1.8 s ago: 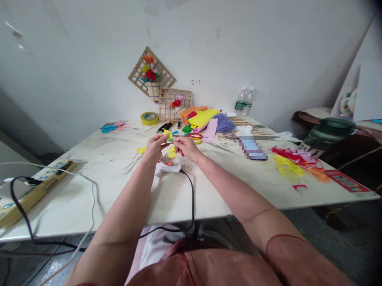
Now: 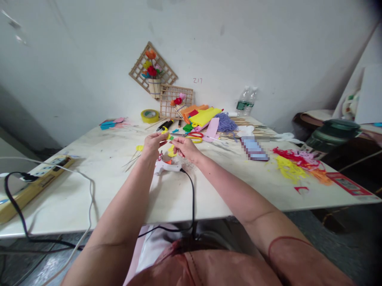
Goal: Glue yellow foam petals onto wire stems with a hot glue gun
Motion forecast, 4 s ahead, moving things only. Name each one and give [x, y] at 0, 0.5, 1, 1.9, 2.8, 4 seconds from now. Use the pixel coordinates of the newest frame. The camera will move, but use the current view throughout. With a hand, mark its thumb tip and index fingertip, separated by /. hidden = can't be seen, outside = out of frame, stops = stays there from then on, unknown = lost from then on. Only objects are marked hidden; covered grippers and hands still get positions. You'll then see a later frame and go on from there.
left hand: [169, 133]/[166, 136] [168, 130]/[167, 134] [171, 134]/[167, 137] [168, 133]/[166, 136] [173, 135]/[168, 137] [162, 126]/[168, 131]

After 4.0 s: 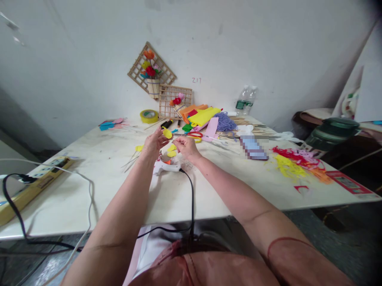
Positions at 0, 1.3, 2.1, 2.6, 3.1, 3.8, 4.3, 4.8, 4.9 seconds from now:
left hand: [161, 126]/[167, 131] [169, 133]/[167, 136] [173, 135]/[170, 139] [169, 133]/[168, 135] [172, 135]/[171, 137] [174, 135]/[172, 139] [164, 131]/[164, 134] [169, 133]/[165, 140] [169, 133]/[165, 140]

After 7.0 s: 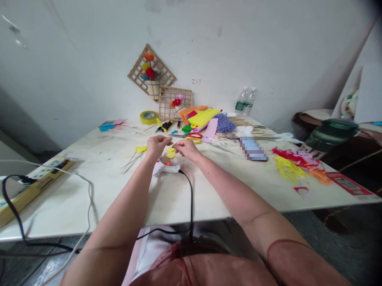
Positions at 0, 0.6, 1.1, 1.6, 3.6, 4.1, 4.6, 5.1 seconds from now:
wire stem with yellow foam petal: [164, 131] [181, 125] [176, 135] [156, 124] [137, 156] stops
left hand: [173, 137]/[171, 142] [185, 155]/[180, 160] [176, 138]/[176, 135] [168, 134]/[173, 137] unknown
right hand: [172, 146]/[172, 148] [181, 137]/[180, 140] [174, 138]/[174, 142] [179, 136]/[178, 138] [191, 133]/[190, 138] [208, 134]/[207, 136] [183, 152]/[180, 150] [171, 157]/[170, 158]

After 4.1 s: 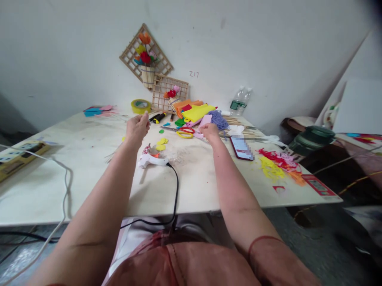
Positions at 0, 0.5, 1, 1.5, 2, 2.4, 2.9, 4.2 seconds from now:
thin wire stem: hidden hidden hidden hidden hidden hidden [206, 141] [177, 157]
small stack of yellow foam petals: [161, 145] [161, 145] [160, 146] [168, 146] [177, 147] stops
right hand: [200, 130]/[199, 132] [173, 146]/[171, 144] [160, 150]/[159, 151] [162, 147]/[158, 145] [203, 138]/[202, 139] [207, 146]/[205, 143] [208, 144]/[206, 143] [182, 134]/[181, 136]

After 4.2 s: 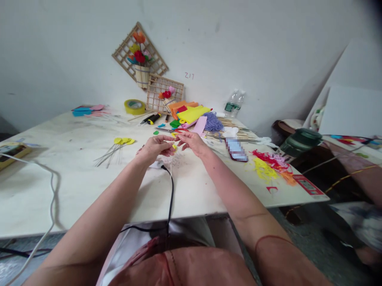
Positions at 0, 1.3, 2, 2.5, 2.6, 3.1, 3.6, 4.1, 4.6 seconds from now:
thin wire stem: [172, 159] [172, 160] [173, 160] [174, 159] [173, 159] [170, 152] [160, 142] [162, 146] [165, 146]
yellow foam petal: hidden hidden hidden hidden hidden hidden [171, 148] [172, 148] [175, 137]
left hand: [175, 143]/[174, 141] [180, 148]/[177, 147] [179, 146]/[177, 146] [179, 146]/[175, 146] [178, 146]/[175, 145] [173, 143]/[170, 141] [161, 134]/[160, 133] [165, 138]/[163, 137] [168, 142]/[167, 141]
right hand: [178, 136]/[176, 138] [174, 140]/[174, 139] [172, 138]/[175, 139] [175, 132]/[173, 135] [176, 132]/[173, 134] [177, 138]/[175, 138] [176, 148]/[171, 146] [177, 148]/[171, 148] [176, 140]/[175, 140]

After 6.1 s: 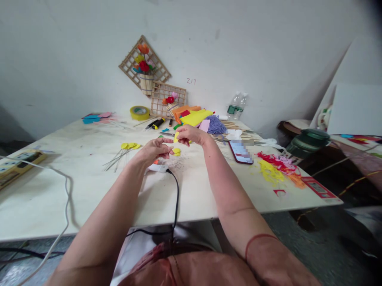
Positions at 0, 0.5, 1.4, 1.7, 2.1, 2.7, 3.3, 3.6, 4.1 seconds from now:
thin wire stem: [170, 149] [171, 149] [169, 147] [169, 147] [169, 147] [169, 147] [168, 146] [163, 142] [135, 130]
yellow foam petal: [176, 137] [176, 139] [172, 136] [172, 136] [172, 137] [171, 138] [170, 138] [164, 132] [132, 119]
left hand: [172, 149]/[173, 142] [173, 148]/[172, 145] [172, 147]/[170, 142] [172, 147]/[170, 143] [172, 147]/[170, 143] [173, 147]/[170, 143] [172, 143]/[169, 145] [167, 140]/[165, 141] [138, 125]/[136, 127]
right hand: [178, 139]/[179, 140] [178, 139]/[181, 139] [170, 128]/[174, 136] [168, 131]/[174, 137] [169, 132]/[173, 137] [168, 135]/[173, 137] [167, 134]/[171, 137] [168, 127]/[170, 134] [151, 171]/[158, 162]

